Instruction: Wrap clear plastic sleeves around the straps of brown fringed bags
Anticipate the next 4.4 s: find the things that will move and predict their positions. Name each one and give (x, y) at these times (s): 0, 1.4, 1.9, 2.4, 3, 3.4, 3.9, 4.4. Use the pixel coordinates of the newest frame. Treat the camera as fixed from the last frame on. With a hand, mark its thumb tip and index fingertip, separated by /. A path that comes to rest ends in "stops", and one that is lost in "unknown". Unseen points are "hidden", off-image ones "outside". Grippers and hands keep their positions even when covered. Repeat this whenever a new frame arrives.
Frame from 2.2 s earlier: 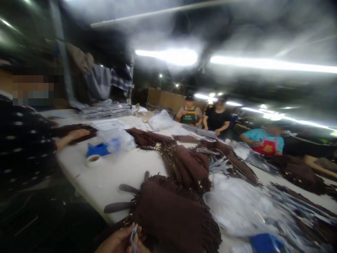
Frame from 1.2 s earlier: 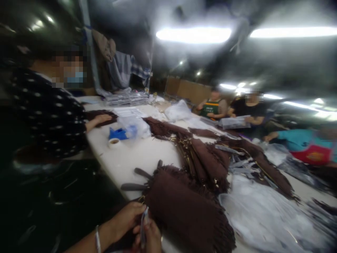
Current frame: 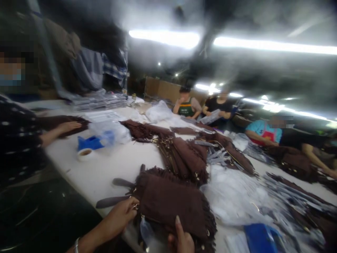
long clear plastic sleeve: hidden hidden hidden (220, 215) (230, 229) (231, 240) (201, 241) (168, 246)
right hand: (172, 223)/(169, 230) outside (229, 222)/(225, 209) (227, 220)/(225, 218) (233, 222)/(232, 223) (233, 231)/(232, 231) (218, 251)/(211, 240) (184, 238)/(186, 233)

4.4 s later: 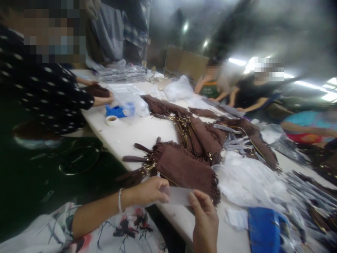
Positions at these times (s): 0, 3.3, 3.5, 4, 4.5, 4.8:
long clear plastic sleeve: (179, 196) (134, 193) (131, 193) (131, 186) (119, 182) (113, 183)
left hand: (168, 202)/(168, 198) (117, 191)/(110, 199) (113, 193)/(106, 205) (129, 188)/(132, 186) (117, 184)/(115, 188) (109, 186)/(107, 190)
right hand: (193, 195)/(194, 193) (157, 186)/(158, 196) (154, 185)/(156, 196) (138, 180)/(140, 189) (140, 169)/(142, 172) (138, 167)/(140, 171)

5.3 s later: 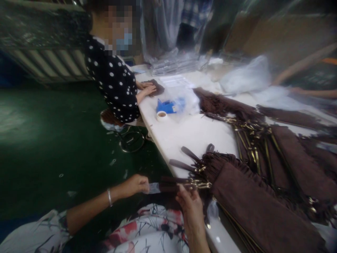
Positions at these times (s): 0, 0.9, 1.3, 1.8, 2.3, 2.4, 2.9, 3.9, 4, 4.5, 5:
brown fringed bag with wrist strap: (261, 209) (262, 212) (262, 211) (266, 215) (267, 216) (266, 217) (266, 218) (266, 219) (266, 219) (271, 222) (270, 221)
long clear plastic sleeve: (152, 188) (157, 191) (162, 203) (169, 199) (172, 205) (174, 206) (192, 190) (189, 196) (187, 196) (186, 204) (182, 213)
left hand: (151, 189)/(148, 191) (154, 194)/(153, 195) (166, 202)/(167, 202) (173, 198)/(170, 201) (191, 194)/(188, 200) (193, 193)/(192, 198) (198, 188)/(196, 193) (209, 184)/(206, 192) unknown
right hand: (183, 186)/(186, 185) (182, 187)/(185, 185) (183, 189)/(184, 187) (205, 190)/(199, 183) (205, 192)/(198, 184) (206, 191)/(197, 184) (204, 202)/(203, 192) (215, 195)/(212, 185) stops

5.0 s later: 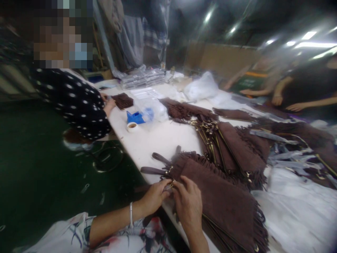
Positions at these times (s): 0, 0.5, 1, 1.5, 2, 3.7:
brown fringed bag with wrist strap: (217, 198) (217, 199) (215, 197) (214, 195) (213, 195) (206, 185)
long clear plastic sleeve: (150, 217) (150, 216) (149, 216) (152, 201) (153, 199) (153, 208)
left hand: (169, 194)/(175, 182) (170, 190)/(175, 186) (171, 188)/(175, 186) (165, 190)/(165, 187) (166, 186)/(165, 185) (167, 192)/(166, 193)
right hand: (177, 190)/(174, 183) (177, 191)/(175, 184) (176, 187)/(173, 186) (178, 181)/(176, 182) (176, 184)/(175, 183) (171, 192)/(170, 191)

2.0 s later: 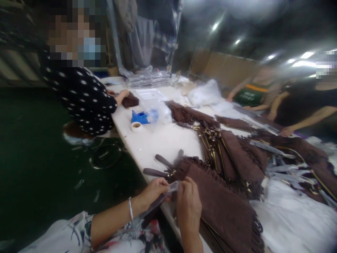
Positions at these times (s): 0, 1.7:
brown fringed bag with wrist strap: (217, 202) (210, 192)
long clear plastic sleeve: (157, 202) (156, 210)
left hand: (170, 190)/(169, 188) (171, 195)/(169, 196)
right hand: (181, 188)/(179, 187) (174, 196)/(173, 195)

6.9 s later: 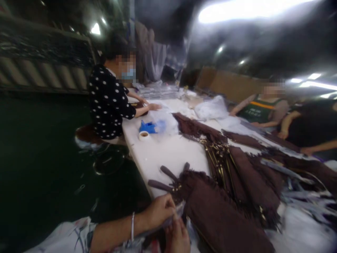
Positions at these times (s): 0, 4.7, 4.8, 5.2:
brown fringed bag with wrist strap: (221, 216) (228, 238) (225, 230) (222, 226)
long clear plastic sleeve: (163, 223) (156, 231) (153, 233) (152, 229)

